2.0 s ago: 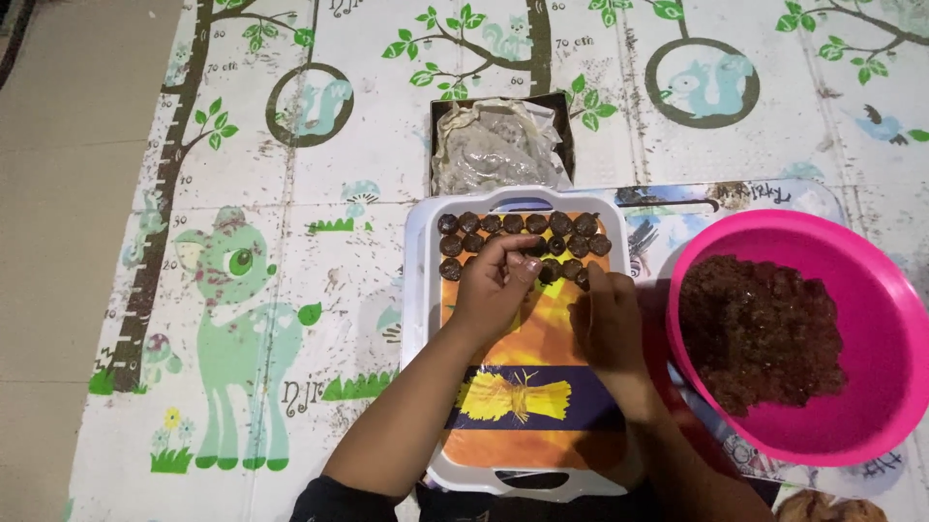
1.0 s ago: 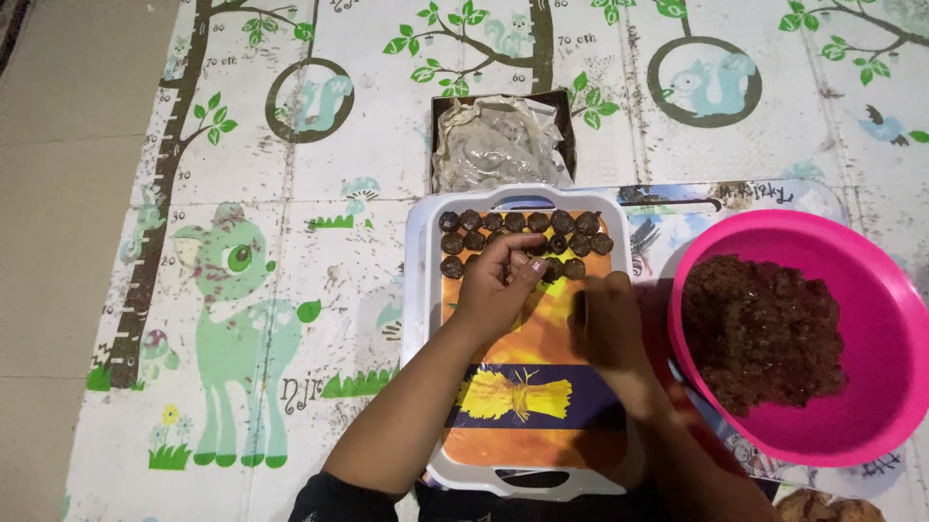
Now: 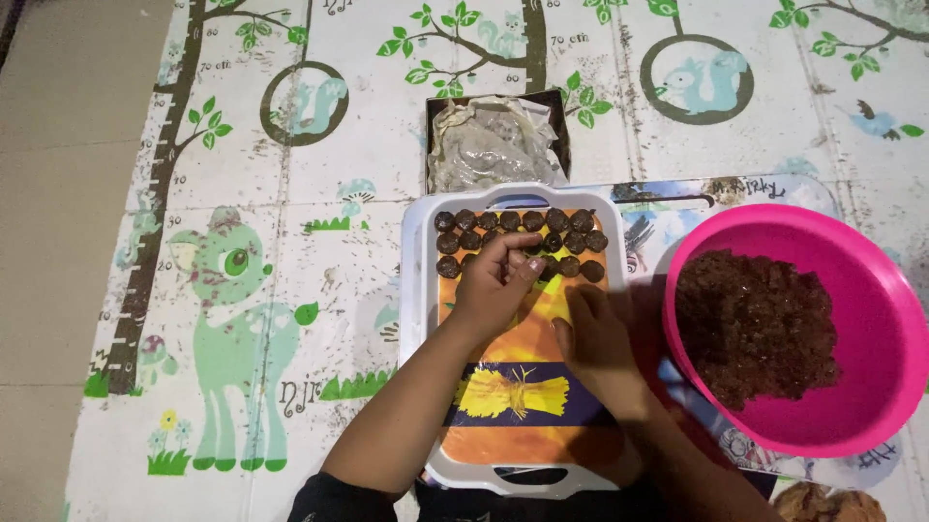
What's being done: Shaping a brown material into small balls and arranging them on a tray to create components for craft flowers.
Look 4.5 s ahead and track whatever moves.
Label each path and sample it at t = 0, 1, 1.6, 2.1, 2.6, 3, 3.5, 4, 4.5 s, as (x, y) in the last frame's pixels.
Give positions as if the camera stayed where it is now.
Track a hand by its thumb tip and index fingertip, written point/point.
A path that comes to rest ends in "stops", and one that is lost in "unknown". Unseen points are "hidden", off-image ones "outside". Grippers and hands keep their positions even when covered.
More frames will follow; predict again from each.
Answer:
left hand: (538, 258)/(538, 242) (532, 261)/(538, 241) (510, 247)/(493, 210) (507, 245)/(488, 208) (509, 245)/(489, 207) (509, 244)/(488, 206) (510, 244)/(489, 206) (515, 247)/(496, 207) (515, 246)/(496, 208)
right hand: (554, 317)/(566, 295) (571, 447)/(550, 378) (712, 380)/(684, 320) (697, 359)/(679, 307) (693, 334)/(684, 307) (698, 341)/(692, 305) (702, 348)/(692, 322) (698, 338)/(691, 305) (723, 363)/(715, 325)

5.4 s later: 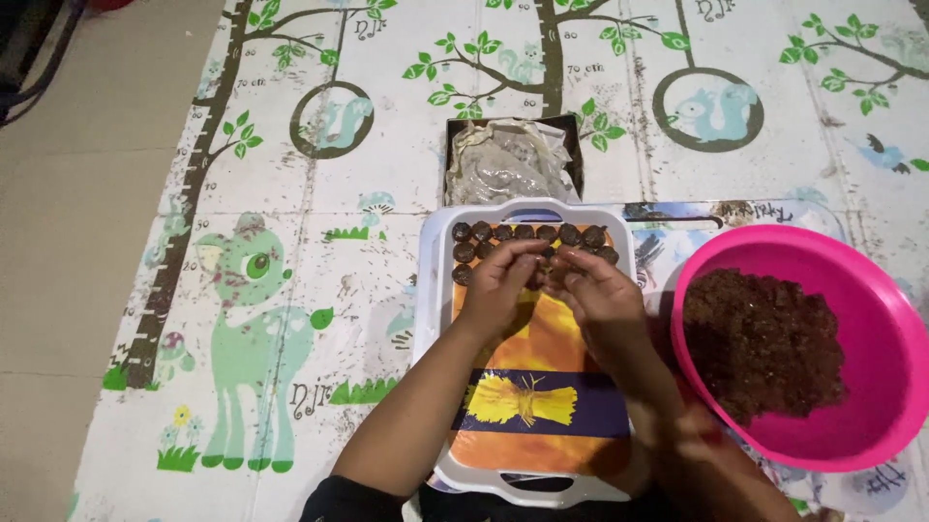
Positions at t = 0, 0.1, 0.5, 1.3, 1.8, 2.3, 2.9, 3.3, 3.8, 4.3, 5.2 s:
small brown ball: (552, 267) (554, 268) (559, 270) (553, 279) (553, 277) (553, 280) (554, 284) (555, 283) (559, 290) (549, 288) (560, 282)
left hand: (531, 260)/(545, 249) (539, 263)/(546, 249) (551, 277)/(548, 252) (547, 283)/(554, 284) (550, 283)/(557, 263) (552, 284)/(556, 272) (544, 285)/(559, 283) (546, 290)/(548, 295) (555, 293)/(555, 309) (540, 276)/(552, 290) (563, 299)/(562, 263)
right hand: (566, 279)/(564, 252) (567, 273)/(567, 247) (562, 291)/(562, 245) (550, 295)/(562, 265) (556, 294)/(562, 278) (558, 298)/(558, 278) (559, 298)/(566, 271) (553, 304)/(562, 273) (557, 303)/(553, 280) (556, 298)/(560, 275) (577, 291)/(577, 275)

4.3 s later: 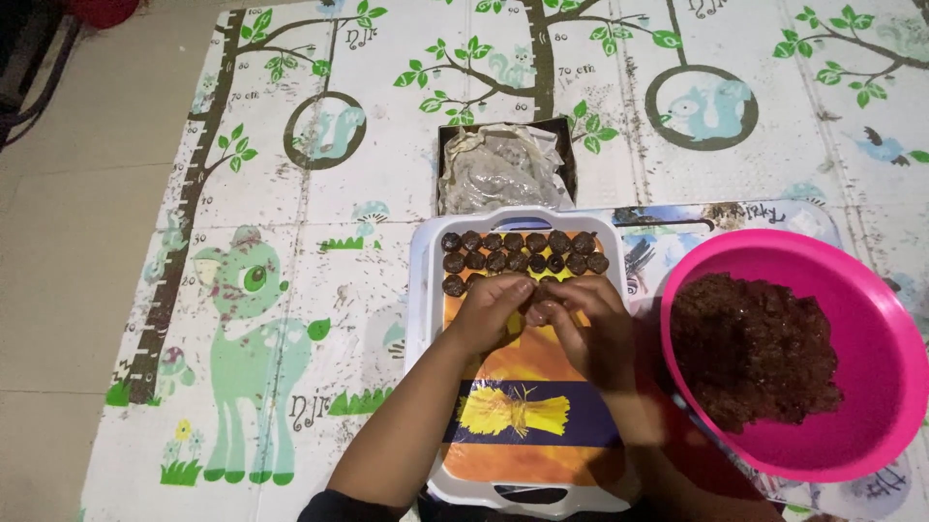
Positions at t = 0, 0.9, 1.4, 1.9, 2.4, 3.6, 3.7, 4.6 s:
left hand: (529, 283)/(542, 297) (552, 306)/(550, 269) (548, 296)/(547, 265) (539, 295)/(544, 276) (540, 295)/(547, 279) (534, 284)/(541, 271) (539, 293)/(547, 281) (553, 300)/(552, 273)
right hand: (546, 305)/(548, 282) (568, 297)/(568, 280) (558, 301)/(556, 273) (559, 298)/(550, 279) (567, 292)/(569, 267) (546, 301)/(547, 285) (551, 297)/(550, 282) (561, 291)/(568, 276)

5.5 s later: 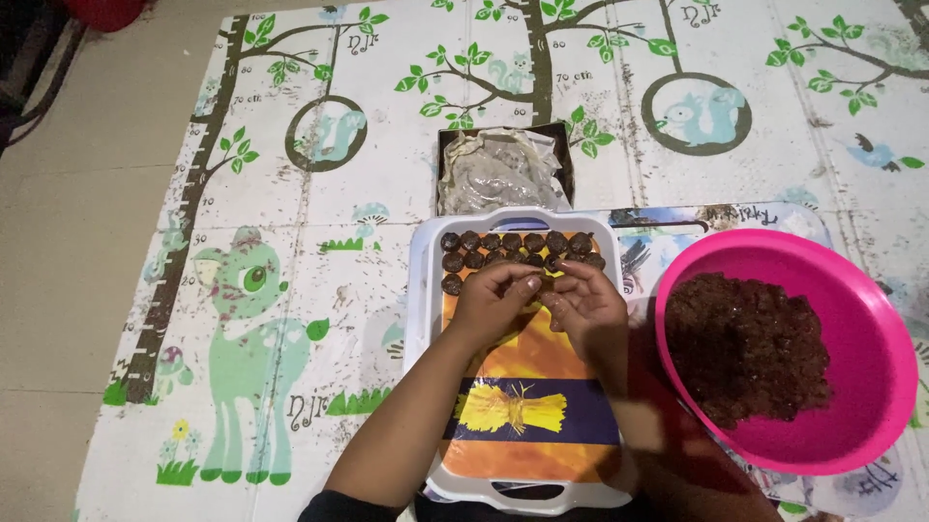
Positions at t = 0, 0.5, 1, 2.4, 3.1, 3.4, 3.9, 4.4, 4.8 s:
small brown ball: (546, 284) (547, 283) (549, 285) (525, 298) (517, 293) (513, 297) (512, 293) (512, 295) (511, 303)
left hand: (540, 285)/(544, 278) (537, 289)/(539, 284) (543, 285)/(545, 281) (517, 304)/(519, 294) (509, 309)/(502, 284) (516, 322)/(509, 289) (511, 309)/(503, 285) (506, 310)/(507, 288) (507, 312)/(509, 291)
right hand: (548, 297)/(562, 263) (542, 301)/(555, 267) (543, 302)/(555, 272) (529, 314)/(537, 283) (531, 305)/(534, 276) (531, 307)/(528, 285) (530, 308)/(529, 284) (525, 304)/(526, 283) (520, 307)/(521, 288)

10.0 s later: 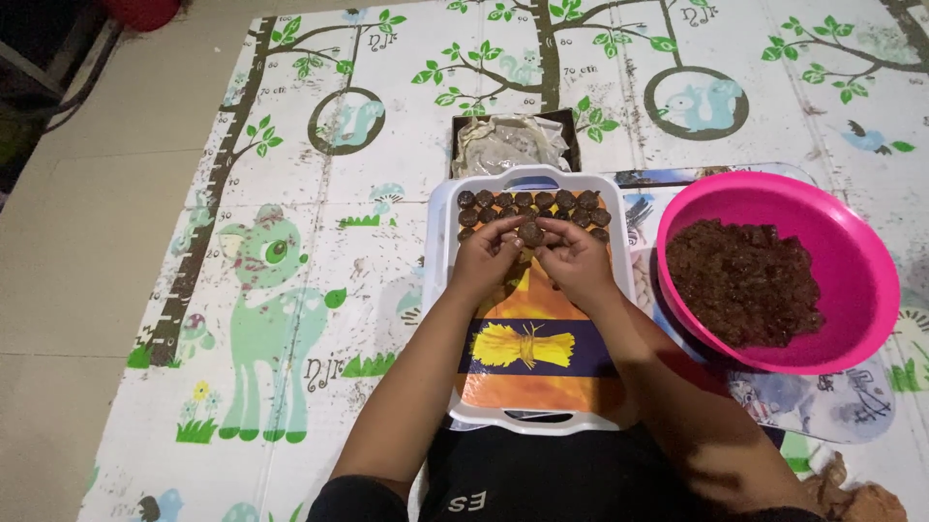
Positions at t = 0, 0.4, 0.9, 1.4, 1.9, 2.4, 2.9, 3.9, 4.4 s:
small brown ball: (530, 233) (530, 233) (530, 236) (530, 236) (528, 239) (470, 249) stops
left hand: (521, 248)/(523, 222) (522, 250)/(524, 223) (528, 252)/(523, 222) (529, 255)/(525, 225) (516, 243)/(512, 232) (475, 248)/(472, 244) (470, 251)/(468, 245) (476, 262)/(471, 236) (467, 264)/(456, 219)
right hand: (538, 251)/(543, 224) (541, 251)/(542, 226) (547, 245)/(542, 225) (545, 244)/(542, 227) (545, 248)/(543, 225) (514, 279)/(503, 259) (515, 281)/(502, 261) (516, 281)/(502, 262) (653, 342)/(639, 322)

